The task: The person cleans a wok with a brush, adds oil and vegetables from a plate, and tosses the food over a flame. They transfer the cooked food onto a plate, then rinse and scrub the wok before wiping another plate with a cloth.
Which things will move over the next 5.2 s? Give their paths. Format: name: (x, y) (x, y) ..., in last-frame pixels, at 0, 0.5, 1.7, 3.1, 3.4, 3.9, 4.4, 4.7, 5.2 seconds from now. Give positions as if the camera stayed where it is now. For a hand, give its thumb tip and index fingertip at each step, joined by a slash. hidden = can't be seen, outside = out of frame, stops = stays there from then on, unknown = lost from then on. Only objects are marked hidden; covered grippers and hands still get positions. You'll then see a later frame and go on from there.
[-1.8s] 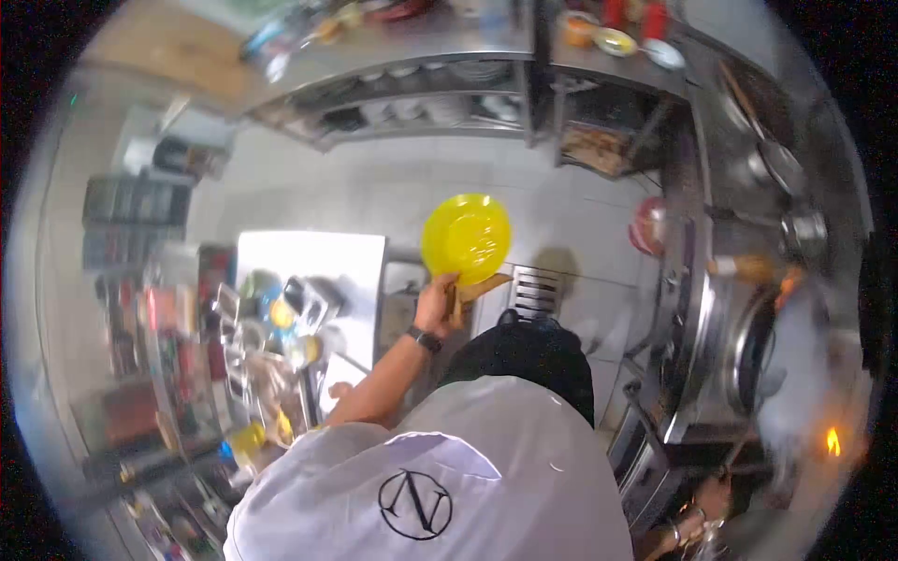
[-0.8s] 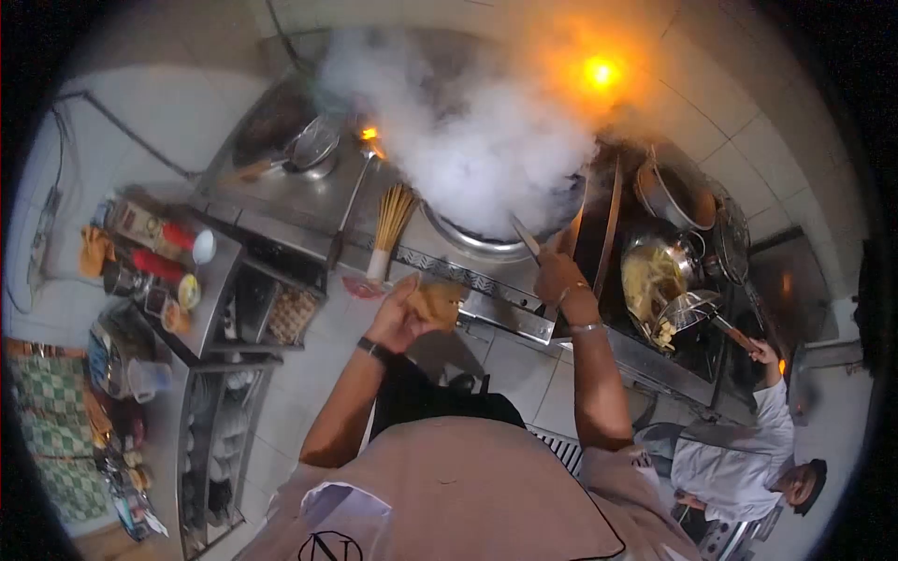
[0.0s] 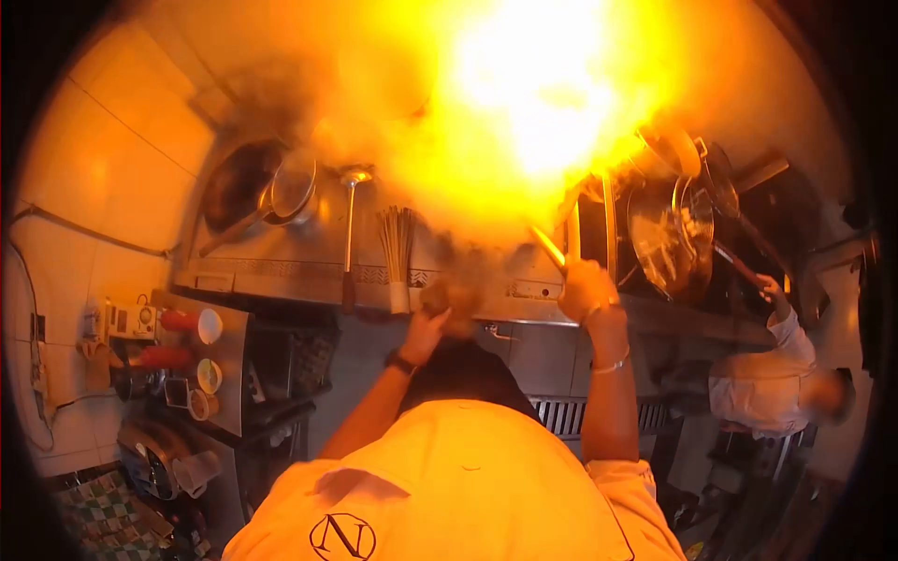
brown folded cloth: (446, 299) (404, 373) (440, 384) (464, 248) (486, 351) (507, 344) (483, 288) (482, 242) (469, 240)
long metal spatula: (546, 245) (547, 285) (538, 213) (522, 232) (562, 246) (545, 205) (556, 222) (512, 220) (523, 226)
left hand: (450, 304)/(452, 299) (388, 364)/(405, 359) (428, 369)/(442, 370) (464, 226)/(466, 228) (481, 330)/(487, 336) (517, 333)/(518, 331) (470, 271)/(491, 275) (479, 236)/(489, 237) (476, 236)/(473, 237)
right hand: (567, 276)/(559, 247) (561, 327)/(570, 323) (556, 251)/(569, 245) (540, 258)/(548, 247) (594, 275)/(600, 264) (561, 240)/(562, 234) (591, 257)/(590, 242) (529, 248)/(534, 239) (557, 272)/(565, 256)

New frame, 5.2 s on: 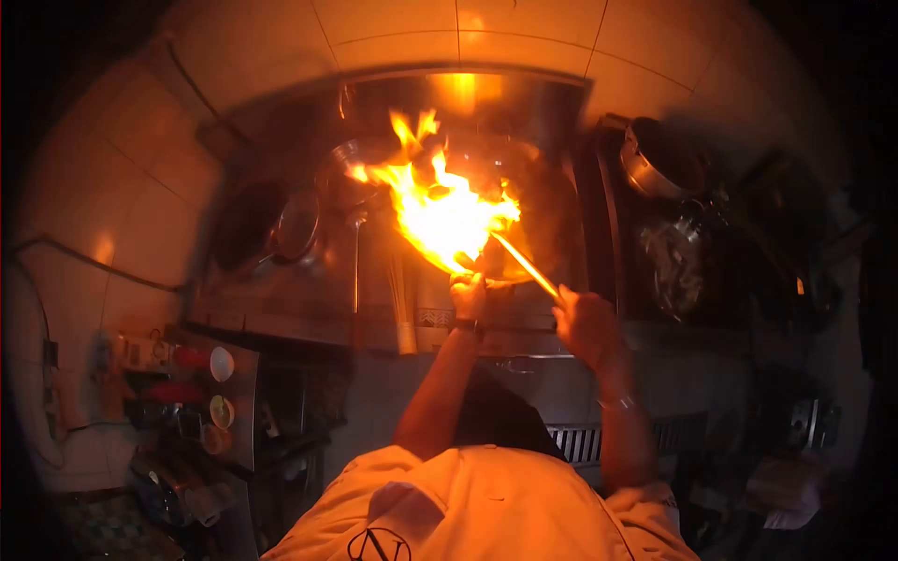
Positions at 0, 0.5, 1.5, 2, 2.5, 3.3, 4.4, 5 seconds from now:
brown folded cloth: (473, 278) (492, 356) (463, 339) (478, 376) (470, 372) (458, 345) (500, 328) (395, 367)
large black wok: (470, 210) (488, 246) (523, 200) (492, 275) (483, 270) (462, 228) (488, 243) (476, 209)
white rectangular plate: hidden hidden outside outside (639, 473) (669, 427) hidden hidden
left hand: (480, 273)/(477, 274) (481, 335)/(485, 333) (492, 352)/(488, 341) (476, 356)/(477, 353) (465, 357)/(466, 357) (454, 339)/(464, 341) (497, 315)/(497, 311) (412, 389)/(415, 385)
right hand: (559, 309)/(567, 292) (560, 330)/(571, 307) (536, 543)/(540, 538) outside (607, 506)/(620, 497) (630, 430)/(637, 426) (455, 465)/(462, 444) (351, 316)/(365, 303)

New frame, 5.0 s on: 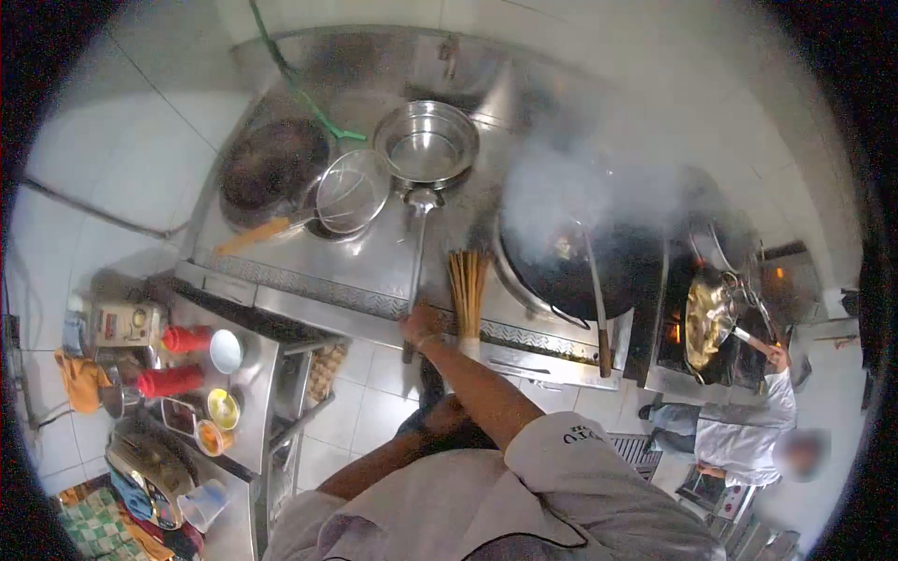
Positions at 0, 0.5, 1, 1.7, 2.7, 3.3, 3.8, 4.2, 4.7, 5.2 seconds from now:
brown folded cloth: (468, 384) (375, 400) (408, 418) (541, 401) (457, 432) (505, 425) (582, 321) (583, 337) (587, 360) (570, 405)
long metal spatula: (595, 288) (595, 288) (595, 288) (595, 288) (595, 288) (592, 301) (595, 283) (653, 354) (627, 330) (613, 312)
large black wok: (582, 245) (582, 245) (582, 245) (582, 245) (582, 245) (582, 245) (602, 239) (590, 263) (599, 297) (607, 348)
long steel ladle: (417, 269) (451, 186) (436, 176) (656, 264) (441, 298) (432, 295) stops
left hand: (480, 407)/(480, 401) (352, 386)/(364, 384) (387, 394)/(412, 397) (545, 386)/(554, 392) (466, 392)/(458, 381) (499, 394)/(520, 396) (588, 297)/(590, 299) (580, 326)/(577, 318) (578, 358)/(580, 355) (573, 383)/(575, 377)
right hand: (403, 311)/(420, 298) (439, 213)/(444, 214) (436, 178)/(434, 184) (695, 282)/(665, 283) (451, 359)/(456, 330) (602, 346)/(619, 324) (632, 342)/(633, 337) (710, 421)/(707, 416) (668, 397)/(671, 384) (646, 394)/(649, 381)

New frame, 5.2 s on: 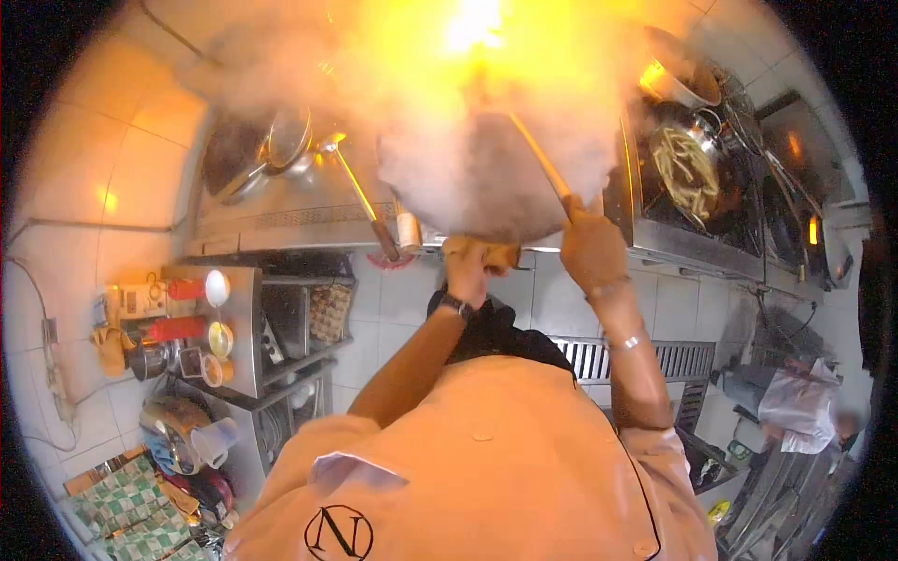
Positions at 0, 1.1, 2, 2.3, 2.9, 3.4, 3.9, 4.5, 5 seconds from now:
brown folded cloth: (490, 255) (462, 217) (542, 285) (538, 283) (469, 154) (488, 176) (473, 189) (478, 174) (471, 209)
long metal spatula: (537, 154) (533, 92) (524, 105) (510, 78) (513, 96) (555, 153) (550, 151) (542, 148) (540, 180)
large black wok: (491, 168) (480, 77) (480, 77) (480, 77) (490, 66) (495, 105) (476, 110) (471, 92) (454, 118)
left hand: (483, 227)/(486, 221) (456, 212)/(467, 210) (545, 270)/(551, 273) (546, 269)/(551, 270) (475, 146)/(479, 141) (481, 167)/(490, 171) (471, 173)/(483, 175) (472, 158)/(486, 160) (455, 191)/(468, 192)
right hand: (573, 220)/(574, 203) (541, 151)/(541, 157) (586, 180)/(590, 178) (561, 144)/(566, 146) (542, 136)/(544, 137) (575, 182)/(576, 186) (555, 187)/(558, 177) (593, 189)/(600, 183) (552, 277)/(566, 265)

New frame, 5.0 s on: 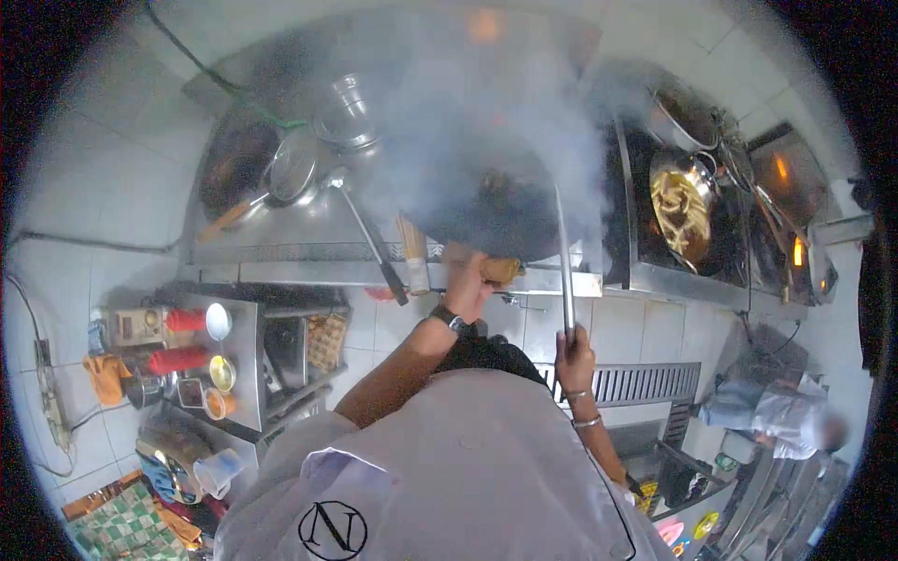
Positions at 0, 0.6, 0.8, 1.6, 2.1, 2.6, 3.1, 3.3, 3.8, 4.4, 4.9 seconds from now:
brown folded cloth: (491, 266) (481, 247) (487, 249) (501, 263) (493, 250) (486, 237) (479, 226) (483, 232) (487, 275) (485, 293) (497, 228)
long metal spatula: (565, 252) (571, 247) (568, 233) (390, 155) (321, 135) (300, 111) (513, 175) (536, 202) (537, 188) (547, 201) (548, 202)
large black wok: (488, 185) (492, 172) (484, 169) (463, 161) (458, 155) (480, 158) (490, 152) (499, 155) (498, 166) (492, 179) (492, 149)
left hand: (477, 248)/(488, 249) (475, 230)/(484, 236) (478, 232)/(494, 243) (473, 261)/(489, 270) (473, 264)/(487, 269) (472, 237)/(483, 237) (479, 215)/(491, 222) (476, 211)/(491, 219) (480, 266)/(490, 262) (478, 273)/(487, 267) (495, 212)/(502, 213)
right hand: (562, 330)/(575, 318) (558, 323)/(555, 323) (559, 317)/(547, 316) (344, 162)/(343, 168) (323, 131)/(324, 137) (326, 134)/(315, 142) (568, 294)/(571, 290) (590, 310)/(596, 281) (564, 252)/(564, 248) (574, 265)/(569, 249) (585, 243)/(587, 240)

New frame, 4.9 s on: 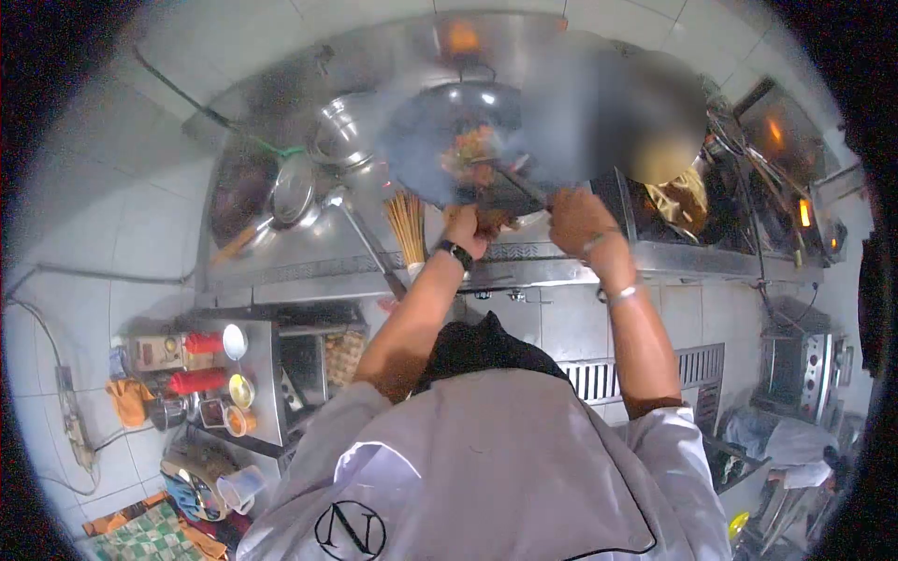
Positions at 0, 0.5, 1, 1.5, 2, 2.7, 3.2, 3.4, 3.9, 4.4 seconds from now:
brown folded cloth: (484, 220) (496, 286) (491, 283) (469, 206) (474, 346) (535, 314) (530, 315) (525, 312) (488, 276) (480, 210)
long metal spatula: (519, 182) (546, 188) (528, 191) (545, 200) (563, 194) (543, 121) (548, 133) (553, 139) (504, 130) (520, 132)
large black wok: (474, 149) (483, 179) (483, 173) (477, 139) stops
left hand: (479, 205)/(486, 204) (489, 269)/(490, 270) (479, 262)/(486, 263) (467, 192)/(484, 197) (484, 334)/(482, 326) (551, 307)/(543, 307) (544, 315)/(534, 316) (533, 313)/(521, 296) (465, 257)/(480, 262) (465, 195)/(489, 197)
right hand: (562, 215)/(564, 213) (583, 242)/(580, 230) (553, 252)/(553, 225) (547, 225)/(553, 201) (617, 237)/(619, 228) (585, 119)/(592, 116) (586, 130)/(593, 128) (589, 132)/(597, 131) (545, 140)/(553, 141) (565, 126)/(577, 125)

